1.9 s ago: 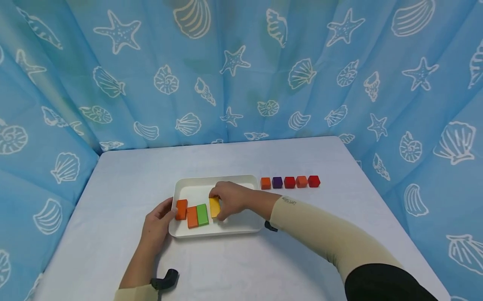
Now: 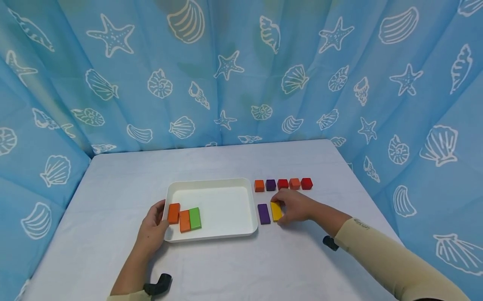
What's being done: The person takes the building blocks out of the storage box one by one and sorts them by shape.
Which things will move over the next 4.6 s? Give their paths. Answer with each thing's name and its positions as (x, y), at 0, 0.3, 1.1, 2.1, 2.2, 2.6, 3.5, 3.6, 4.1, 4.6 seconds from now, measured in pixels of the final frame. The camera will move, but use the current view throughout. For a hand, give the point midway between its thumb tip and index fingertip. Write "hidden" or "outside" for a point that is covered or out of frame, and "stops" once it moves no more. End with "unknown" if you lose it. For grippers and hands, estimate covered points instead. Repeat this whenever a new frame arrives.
green rectangular block: (195, 218) (195, 218) (195, 218) (195, 219) (195, 220) (195, 220) (214, 203) (220, 202) (256, 195) (286, 208)
right hand: (276, 211) (276, 211) (277, 205) (200, 217) (201, 218) (200, 218) (218, 203) (223, 201) (257, 195) (284, 207)

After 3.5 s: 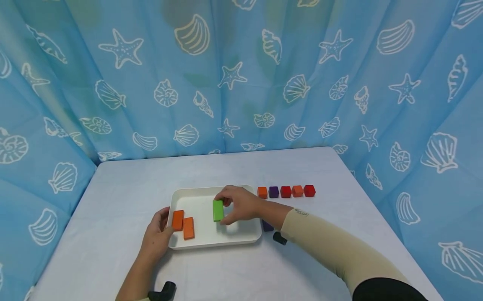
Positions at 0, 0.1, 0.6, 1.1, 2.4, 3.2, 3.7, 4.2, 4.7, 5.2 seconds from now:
green rectangular block: (218, 210) (224, 209) (259, 202) (289, 215) (293, 218) stops
orange rectangular block: (189, 228) (189, 228) (189, 228) (189, 228) (189, 228) (189, 228) (188, 228) (188, 226) (209, 212) (266, 200)
right hand: (222, 210) (227, 208) (260, 202) (288, 214) (272, 202) (192, 216) (195, 229) (193, 225) (212, 212) (266, 202)

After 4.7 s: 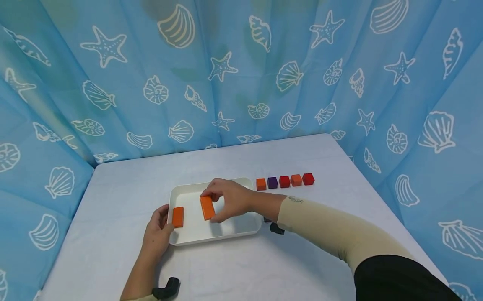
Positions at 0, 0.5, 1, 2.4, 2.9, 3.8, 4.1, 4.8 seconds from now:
orange rectangular block: (208, 207) (264, 192) (295, 193) (304, 206) stops
right hand: (211, 206) (264, 193) (294, 194) (298, 199) (257, 193) (188, 206) (187, 215) (188, 209)

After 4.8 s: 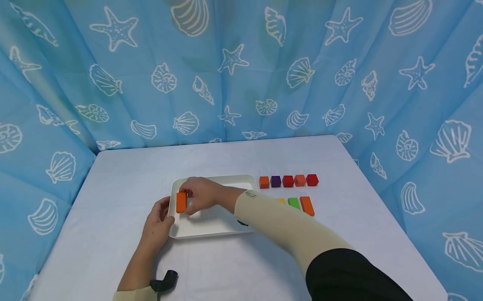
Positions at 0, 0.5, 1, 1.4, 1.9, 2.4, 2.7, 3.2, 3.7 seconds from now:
orange rectangular block: (181, 202) (207, 198) (250, 196) (295, 192) (322, 204) stops
right hand: (189, 202) (213, 197) (253, 196) (295, 193) (322, 204) stops

